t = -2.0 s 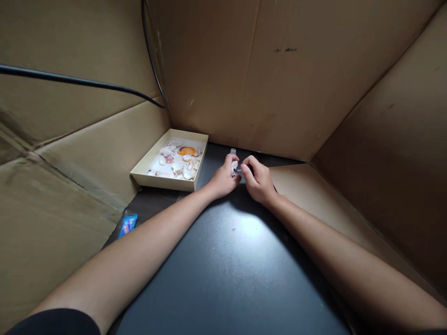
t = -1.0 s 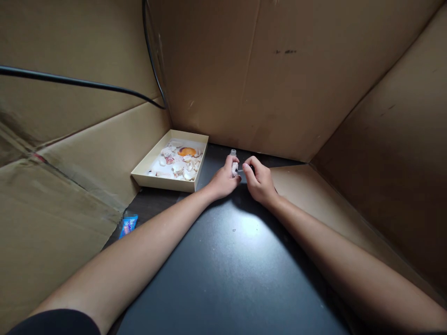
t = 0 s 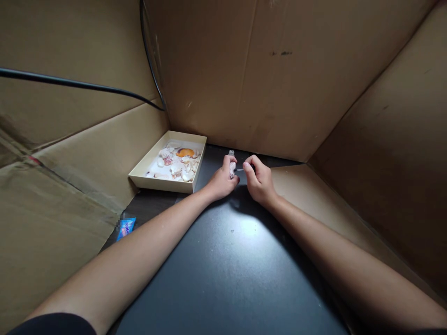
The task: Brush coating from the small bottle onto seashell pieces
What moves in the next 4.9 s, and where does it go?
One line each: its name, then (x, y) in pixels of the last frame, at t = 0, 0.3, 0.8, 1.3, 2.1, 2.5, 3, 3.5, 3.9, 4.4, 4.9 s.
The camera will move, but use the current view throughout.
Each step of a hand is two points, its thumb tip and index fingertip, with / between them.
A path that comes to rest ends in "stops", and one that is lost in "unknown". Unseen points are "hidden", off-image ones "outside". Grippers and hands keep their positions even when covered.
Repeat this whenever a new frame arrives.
right hand: (244, 164)/(246, 171) (245, 164)/(246, 171) (243, 165)/(244, 172) (243, 165)/(244, 172) (242, 166)/(243, 172) (241, 167)/(243, 172) (240, 169)/(242, 172) (246, 175)/(246, 173) (246, 174)/(245, 172) (244, 170)/(245, 171) (243, 169)/(245, 170)

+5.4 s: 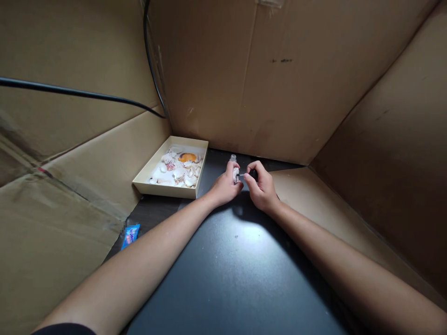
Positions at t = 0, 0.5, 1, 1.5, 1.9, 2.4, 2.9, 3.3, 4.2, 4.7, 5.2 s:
left hand: (243, 182)/(240, 169) (241, 183)/(240, 169) (244, 180)/(241, 168) (244, 180)/(244, 181) (242, 182)/(241, 175) (244, 182)/(242, 181) (244, 182)/(239, 174) stops

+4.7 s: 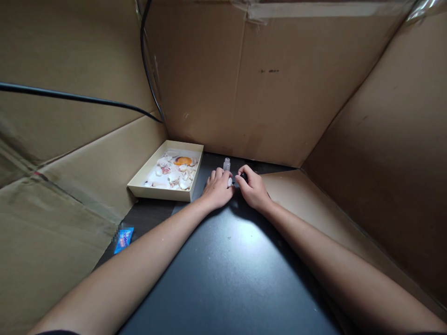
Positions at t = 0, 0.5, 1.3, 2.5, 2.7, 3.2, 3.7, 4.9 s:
small white seashell piece: (230, 182) (229, 182) (235, 185) (235, 185) (235, 185) (234, 184) (233, 181) (235, 175)
left hand: (233, 184)/(232, 179) (229, 183)/(232, 180) (238, 189)/(233, 187) (238, 190)/(230, 190) (238, 190)/(233, 183) (236, 189)/(233, 185) (237, 185)/(234, 179) (236, 181)/(233, 177)

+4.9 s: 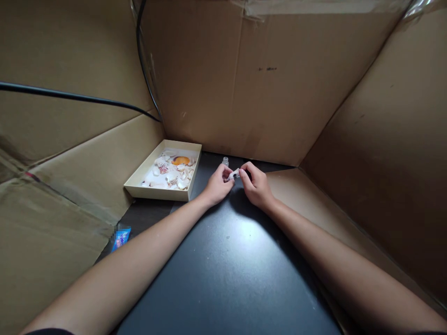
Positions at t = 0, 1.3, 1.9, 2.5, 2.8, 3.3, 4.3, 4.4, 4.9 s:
left hand: (235, 180)/(231, 176) (231, 174)/(232, 173) stops
right hand: (242, 170)/(242, 176) (240, 174)/(239, 179) (241, 174)/(240, 179) (243, 172)/(241, 178) (241, 173)/(240, 178) (245, 180)/(240, 179) (242, 176)/(239, 177) stops

